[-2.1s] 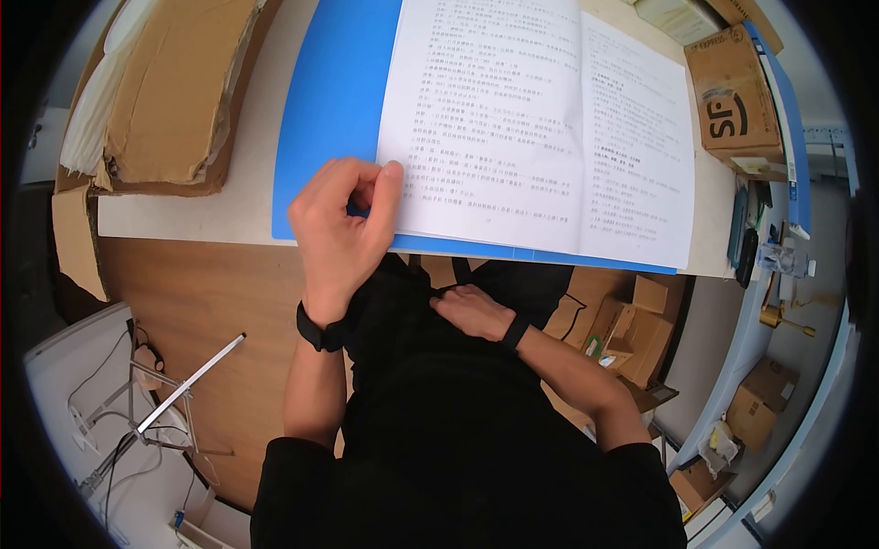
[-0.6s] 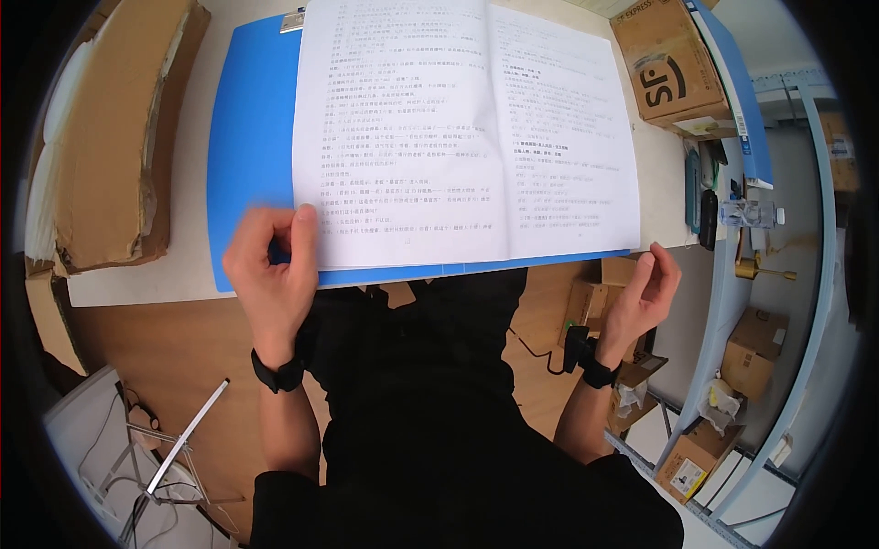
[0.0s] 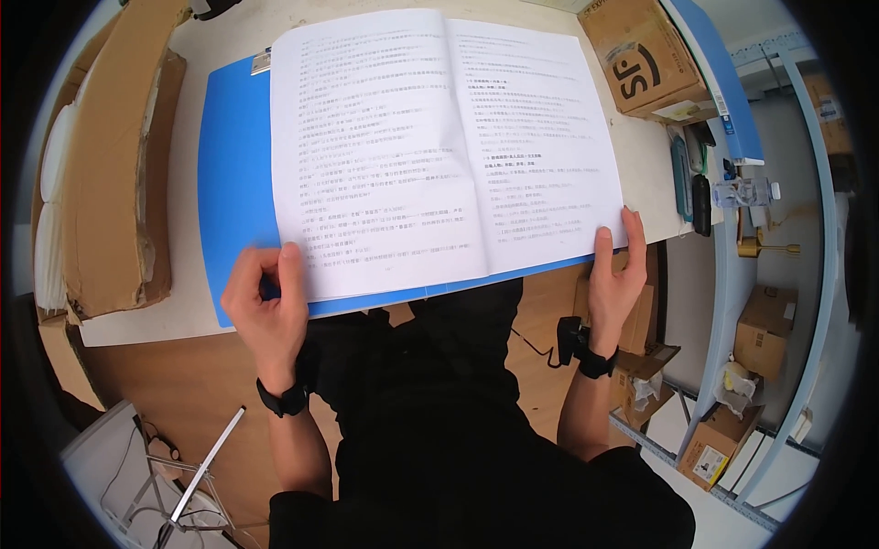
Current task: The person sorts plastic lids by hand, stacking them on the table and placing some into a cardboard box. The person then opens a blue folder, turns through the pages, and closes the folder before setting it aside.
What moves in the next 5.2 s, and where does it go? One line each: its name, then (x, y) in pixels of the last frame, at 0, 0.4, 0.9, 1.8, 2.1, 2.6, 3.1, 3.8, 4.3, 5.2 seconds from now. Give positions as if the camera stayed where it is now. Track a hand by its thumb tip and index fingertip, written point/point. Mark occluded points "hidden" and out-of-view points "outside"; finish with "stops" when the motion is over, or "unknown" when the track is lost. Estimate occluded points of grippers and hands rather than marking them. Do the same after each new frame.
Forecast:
left hand: (287, 246)/(285, 268) (284, 252)/(281, 275) (534, 283)/(541, 261) (525, 262)/(521, 245) (524, 265)/(521, 247) (523, 258)/(520, 247) stops
right hand: (605, 230)/(626, 211) (619, 206)/(621, 187) (624, 171)/(617, 154) (635, 169)/(625, 161) stops

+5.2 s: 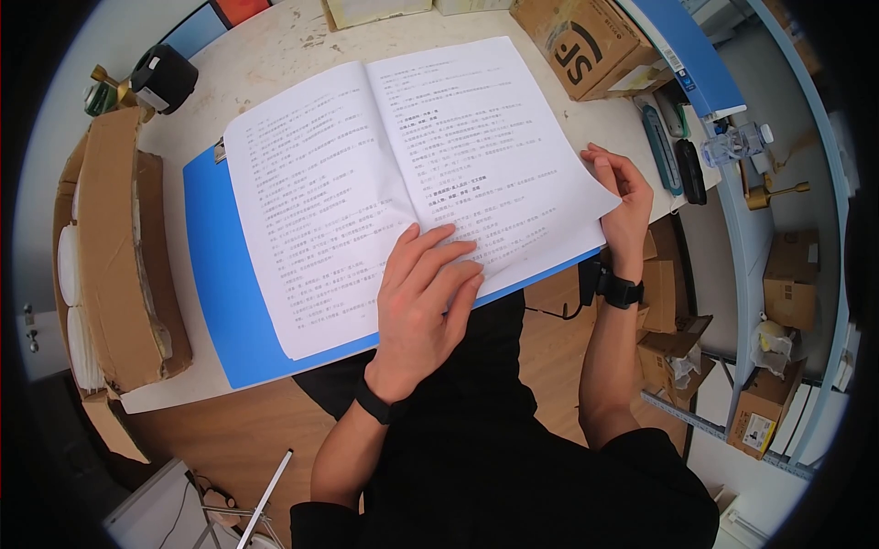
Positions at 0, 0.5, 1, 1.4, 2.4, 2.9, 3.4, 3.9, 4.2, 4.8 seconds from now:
left hand: (471, 275)/(472, 273) (482, 287)/(474, 277) (485, 291)/(475, 277) (482, 286)/(474, 274) (418, 321)/(410, 312) (523, 398)/(528, 387) (500, 347)/(501, 308) (461, 317)/(454, 282) (456, 357)/(460, 347) (479, 378)/(485, 383)
right hand: (598, 157)/(589, 153) (598, 157)/(589, 155) (598, 158)/(589, 154) (599, 157)/(589, 153) (541, 269)/(587, 220) (553, 265)/(586, 218) (608, 242)/(621, 222) (601, 187)/(599, 166) (590, 176)/(589, 164) (590, 174)/(589, 165)

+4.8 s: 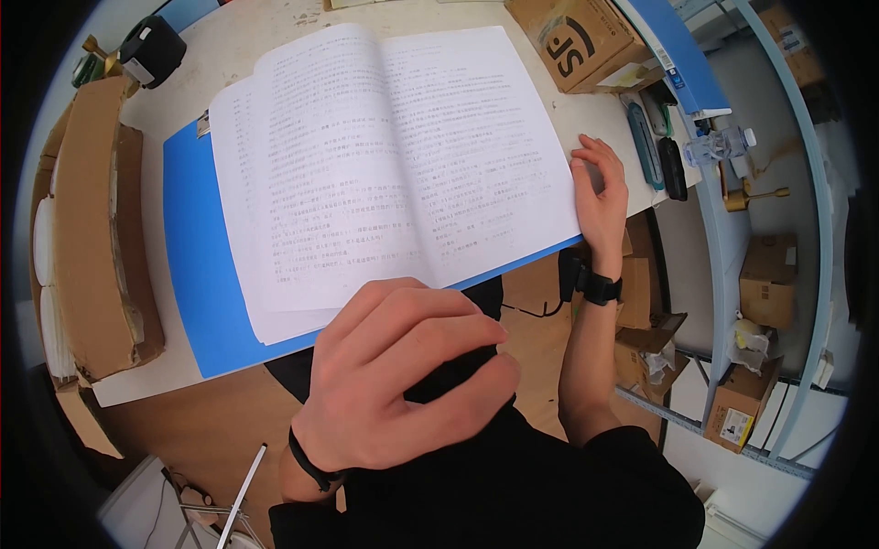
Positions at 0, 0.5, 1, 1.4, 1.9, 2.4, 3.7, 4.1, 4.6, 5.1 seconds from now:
left hand: (474, 356)/(483, 360) (473, 288)/(480, 262) (468, 280)/(471, 257) (453, 267)/(453, 265) (418, 294)/(410, 275) (470, 359)/(467, 359) (459, 372)/(476, 333) (660, 419)/(640, 412) (396, 441)/(372, 406) (405, 419)/(384, 399)
right hand: (576, 163)/(575, 154) (577, 163)/(575, 155) (592, 160)/(582, 156) (595, 160)/(584, 156) (590, 161)/(583, 155) stops

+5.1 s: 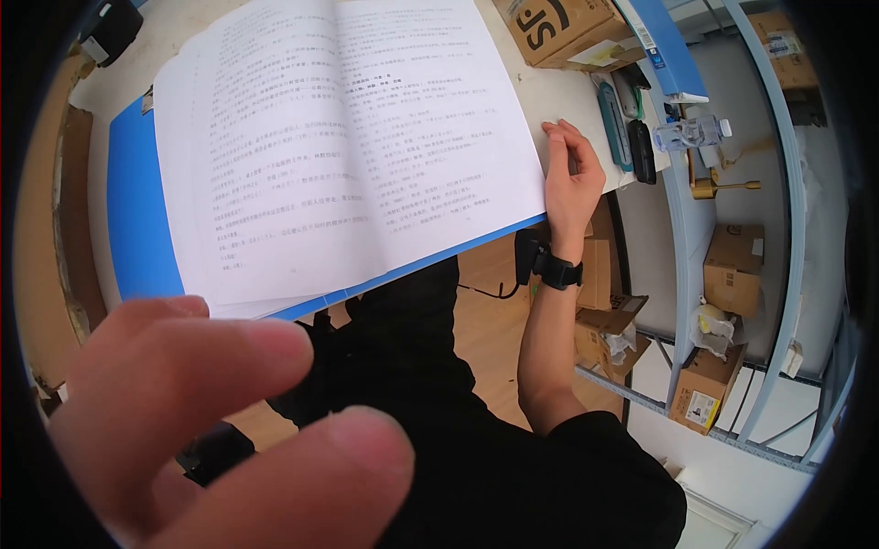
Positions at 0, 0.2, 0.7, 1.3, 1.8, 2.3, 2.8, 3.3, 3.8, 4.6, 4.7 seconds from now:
left hand: (342, 437)/(315, 415) (324, 444)/(298, 430) (369, 475)/(347, 517) (328, 497)/outside outside (274, 484)/(285, 502) (244, 411)/(201, 453) outside (272, 164)/(308, 57) (286, 497)/(253, 485) (283, 494)/(254, 483)

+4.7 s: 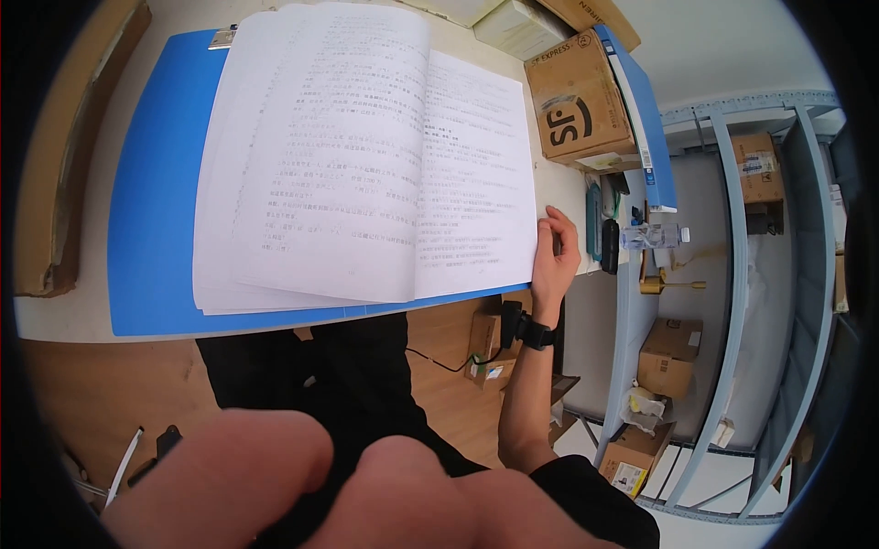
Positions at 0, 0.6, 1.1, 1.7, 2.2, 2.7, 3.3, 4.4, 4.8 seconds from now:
printed paper booklet: (407, 172) (407, 172) (407, 172) (407, 172) (407, 172) (407, 172) (407, 172) (396, 155) (389, 168)
left hand: (407, 481)/(400, 467) (405, 479)/(507, 460) (399, 527)/(454, 493) (254, 538)/(237, 518) (284, 523)/(258, 513) (360, 466)/(326, 466) (422, 427)/(372, 436) (482, 338)/(504, 290) (441, 298)/(444, 260)

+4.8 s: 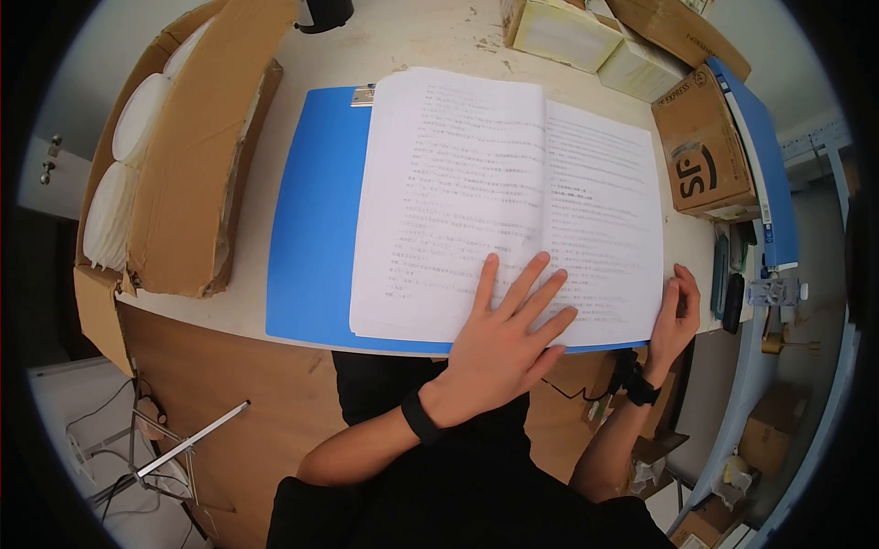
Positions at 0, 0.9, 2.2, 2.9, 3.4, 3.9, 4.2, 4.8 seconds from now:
printed paper booklet: (529, 220) (529, 223) (541, 212) (524, 217) (521, 218) (500, 213) (495, 219) (497, 222)
blue folder: (319, 213) (319, 213) (319, 213) (319, 213) (321, 205) (289, 211) (288, 211) (281, 190)
left hand: (560, 349)/(568, 316) (553, 338)/(548, 335) (595, 380)/(620, 339) (491, 257)/(490, 195) (495, 243)/(491, 187) (484, 203)/(485, 143) (475, 198)/(479, 147) (431, 123)/(439, 110)
right hand: (673, 283)/(672, 278) (689, 287)/(678, 282) (677, 285)/(673, 281) (647, 248)/(658, 210) (639, 231)/(654, 178) (619, 225)/(637, 150) (612, 201)/(629, 121) (618, 163)/(612, 142)

